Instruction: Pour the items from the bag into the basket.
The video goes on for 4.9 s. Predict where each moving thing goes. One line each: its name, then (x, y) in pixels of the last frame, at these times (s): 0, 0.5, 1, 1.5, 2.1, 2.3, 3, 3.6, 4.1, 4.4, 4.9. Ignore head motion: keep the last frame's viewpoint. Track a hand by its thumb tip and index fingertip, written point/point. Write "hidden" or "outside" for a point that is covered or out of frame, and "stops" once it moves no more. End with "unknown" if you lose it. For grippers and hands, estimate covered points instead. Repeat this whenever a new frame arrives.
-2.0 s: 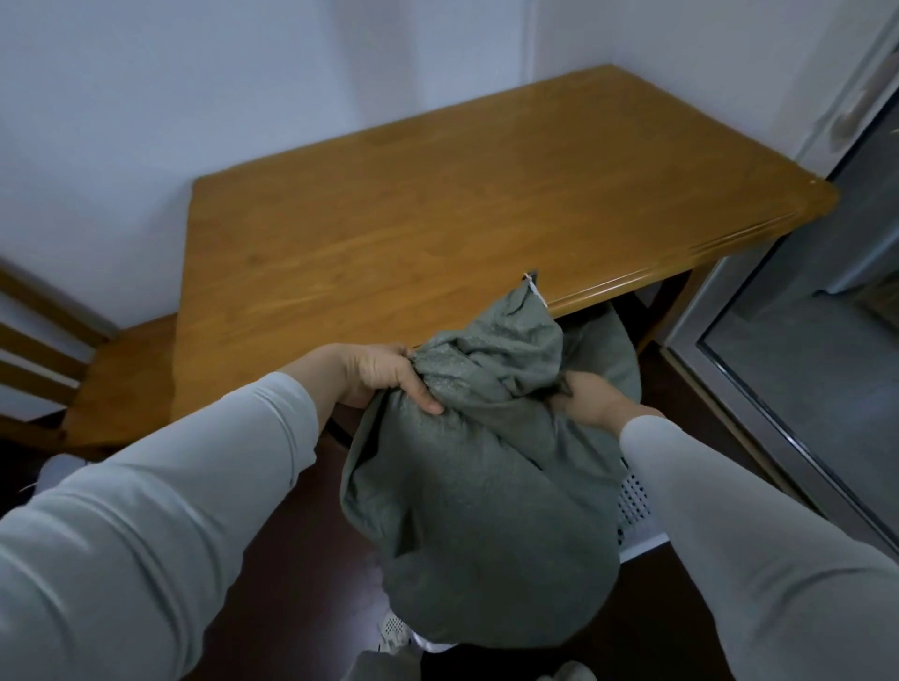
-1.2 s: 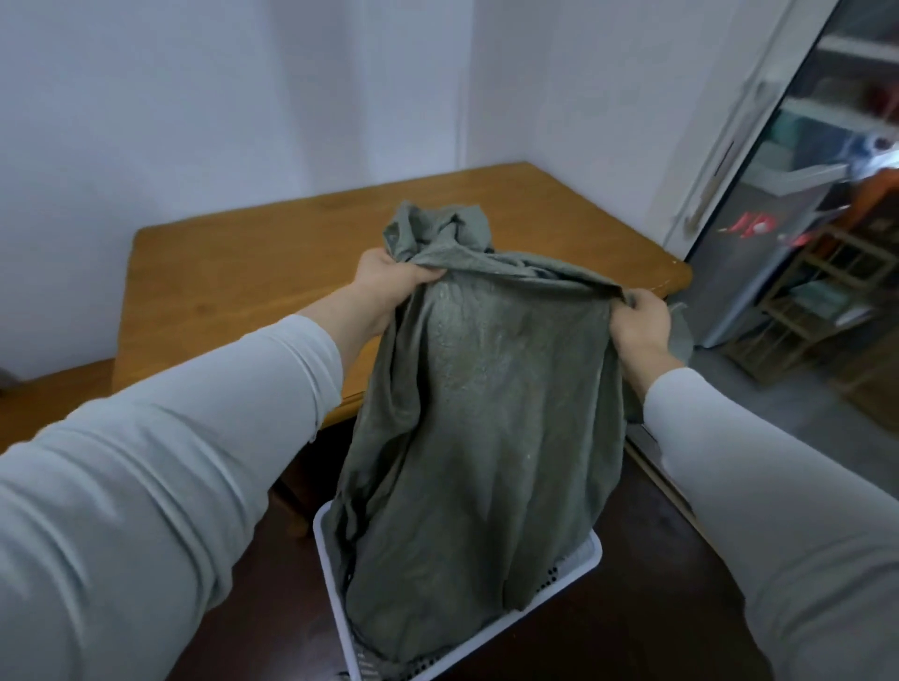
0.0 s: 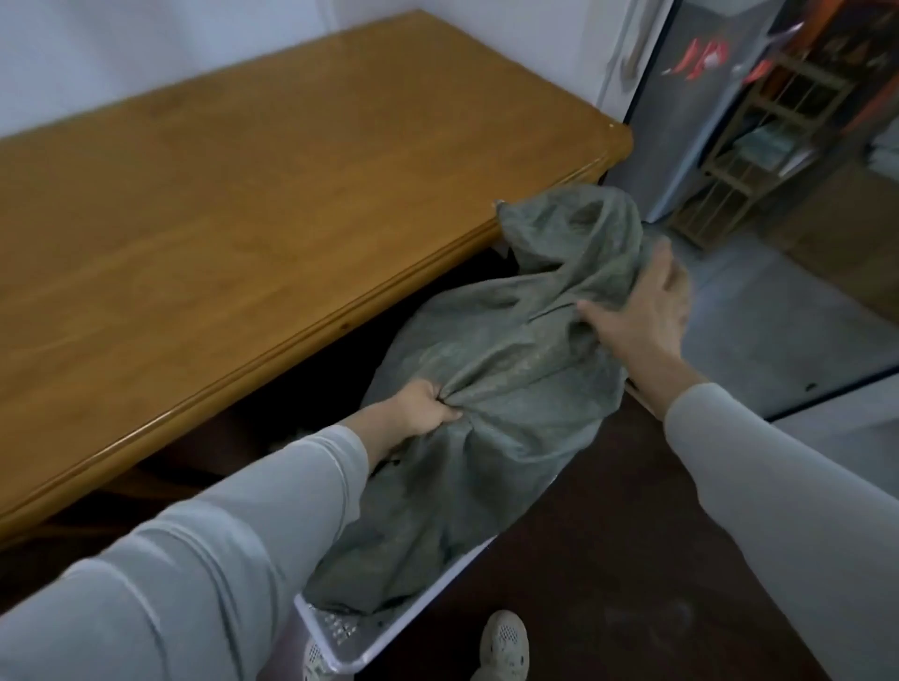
green woven sack: (485, 400) (428, 452) (441, 438) (446, 418) (442, 482) (437, 488) (426, 441) (411, 494) (397, 494) (380, 494) (337, 486)
left hand: (468, 413)/(465, 413) (416, 497)/(405, 443) (411, 424)/(401, 404) (383, 343)/(375, 352) (379, 549)/(384, 505) (353, 563)/(367, 524) (332, 432)/(325, 423) (419, 463)/(380, 344) (348, 429)/(360, 435) (333, 468)/(265, 319) (332, 326)/(316, 301)
right hand: (574, 293)/(652, 240) (509, 374)/(499, 384) (531, 224)/(531, 247) (587, 198)/(566, 205) (525, 412)/(520, 365) (519, 472)/(459, 381) (488, 320)/(485, 312) (419, 377)/(398, 374) (483, 403)/(537, 401) (454, 262)/(457, 254) (464, 357)/(442, 256)

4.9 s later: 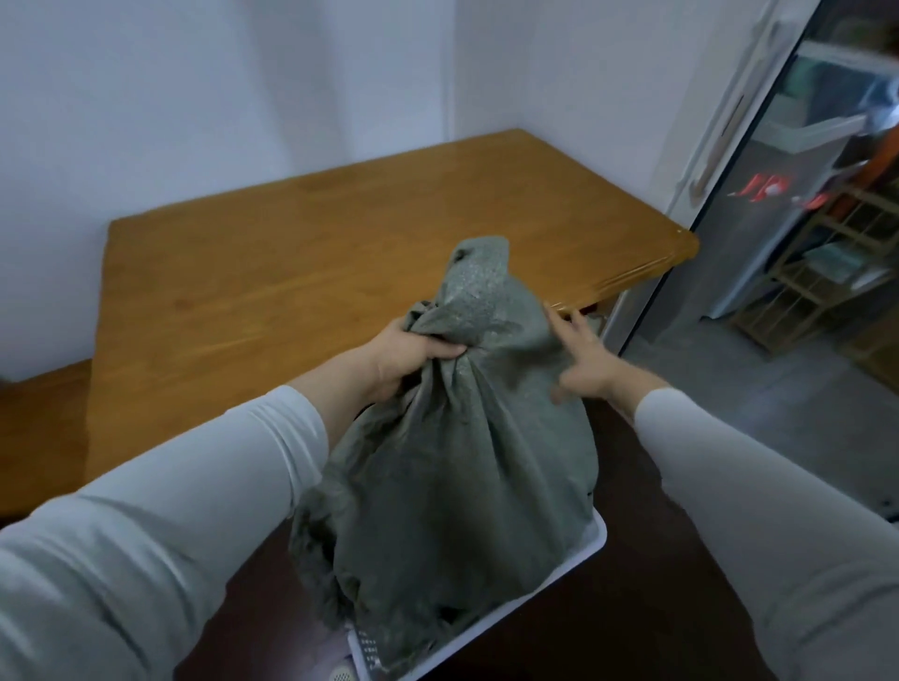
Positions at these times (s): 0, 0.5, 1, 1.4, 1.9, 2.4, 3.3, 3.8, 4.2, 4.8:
green woven sack: (457, 463) (479, 425) (540, 429) (548, 429) (550, 388) (530, 443) (491, 479) (469, 517) (460, 521) (456, 503)
left hand: (470, 348)/(463, 330) (463, 426)/(418, 343) (550, 504)/(500, 429) (514, 414)/(504, 408) (524, 397)/(512, 398) (538, 437)/(522, 435) (473, 466)/(447, 435) (444, 522)/(422, 472) (439, 551)/(412, 515) (452, 486)/(448, 478)
right hand: (552, 392)/(541, 315) (606, 307)/(593, 299) (629, 348)/(605, 348) (624, 388)/(617, 385) (612, 314)/(601, 306) (529, 465)/(536, 462) (534, 462)/(544, 449) (507, 535)/(550, 531) (480, 557)/(498, 550) (496, 511)/(503, 494)

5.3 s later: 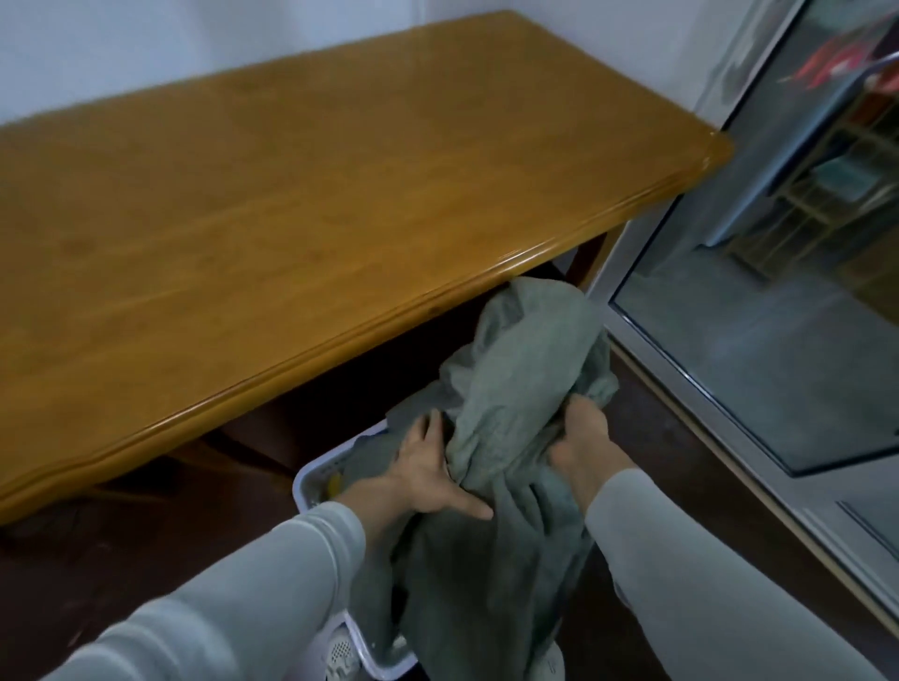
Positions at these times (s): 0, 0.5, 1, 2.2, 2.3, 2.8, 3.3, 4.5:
green woven sack: (499, 470) (523, 431) (519, 421) (461, 449) (460, 460) (470, 446) (478, 459) (560, 433)
left hand: (492, 512)/(442, 407) (522, 412)/(495, 369) (496, 396)/(516, 357) (458, 426)/(423, 393) (459, 438)/(422, 406) (473, 403)/(453, 388) (495, 435)/(487, 380) (470, 296)/(466, 296)
right hand: (554, 389)/(537, 388) (585, 324)/(564, 325) (562, 420)/(582, 376) (530, 466)/(531, 446) (552, 444)/(550, 411) (553, 438)/(555, 411) (555, 317)/(526, 357) (836, 363)/(826, 312)

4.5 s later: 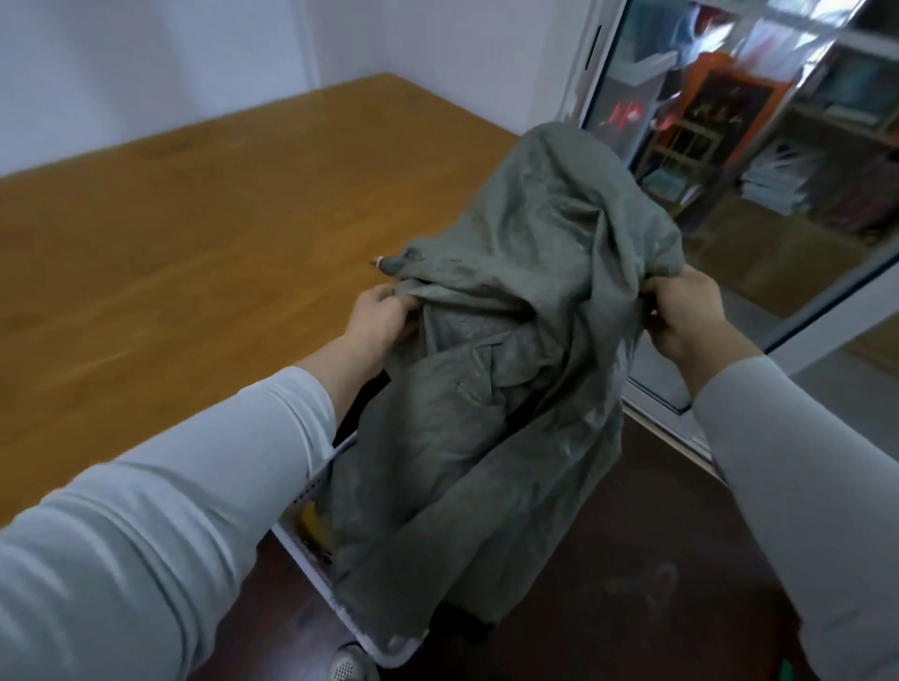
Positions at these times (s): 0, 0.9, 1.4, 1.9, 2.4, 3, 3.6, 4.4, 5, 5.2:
green woven sack: (499, 379) (528, 418) (525, 421) (586, 358) (599, 330) (585, 366) (592, 364) (523, 432) (544, 379) (548, 375)
left hand: (420, 300)/(418, 299) (405, 397)/(375, 365) (443, 198)/(453, 131) (579, 217)/(530, 135) (555, 190)/(527, 78) (598, 13)/(555, 45) (439, 297)/(426, 298) (595, 129)/(583, 108) (387, 18)/(406, 15) (401, 27)/(420, 4)
right hand: (638, 300)/(626, 272) (697, 300)/(663, 282) (618, 302)/(620, 283) outside outside (761, 41)/outside outside (570, 179)/(571, 138) (693, 103)/(692, 102) (737, 92)/(725, 104)

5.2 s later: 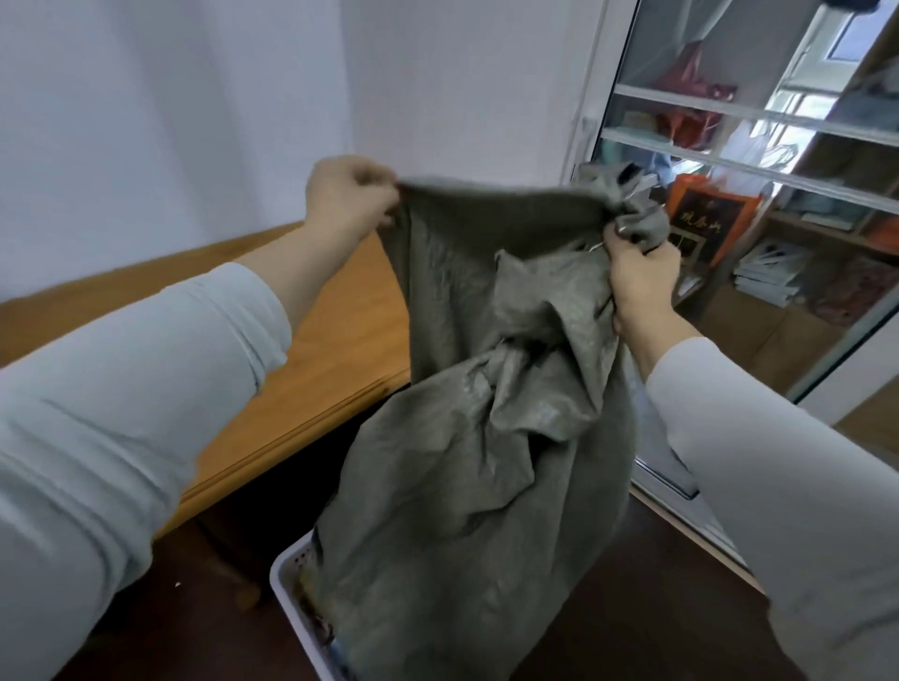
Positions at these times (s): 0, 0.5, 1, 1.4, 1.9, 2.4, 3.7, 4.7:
green woven sack: (485, 421) (495, 418) (503, 396) (482, 357) (473, 392) (474, 415) (463, 332) (476, 293)
left hand: (384, 203)/(396, 190) (456, 152)/(457, 124) (529, 372)/(473, 266) (444, 221)/(450, 229) (448, 214)/(459, 242) (328, 236)/(296, 210) (429, 206)/(455, 222) (376, 210)/(360, 207)
right hand: (598, 235)/(600, 239) (516, 263)/(545, 244) (526, 180)/(535, 173) (555, 285)/(598, 223) (509, 353)/(512, 331) (533, 295)/(528, 264) (457, 286)/(484, 215) (482, 364)/(513, 225)

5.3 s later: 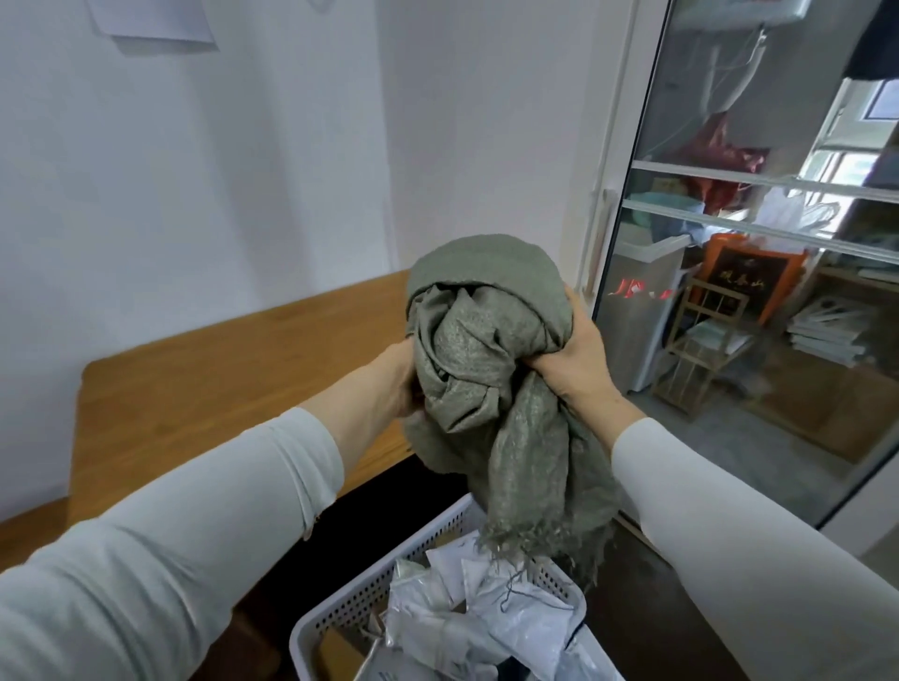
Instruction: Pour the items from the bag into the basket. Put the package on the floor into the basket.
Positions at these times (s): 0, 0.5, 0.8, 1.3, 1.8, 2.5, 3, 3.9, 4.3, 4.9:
green woven sack: (506, 393) (676, 436) (794, 505) outside outside outside outside outside outside hidden
left hand: (449, 332)/(459, 352) (672, 398)/(619, 396) (748, 451)/(713, 442) outside outside outside outside outside outside outside
right hand: (507, 348)/(547, 285) (635, 411)/(644, 352) (788, 549)/(832, 412) outside outside outside outside outside outside outside

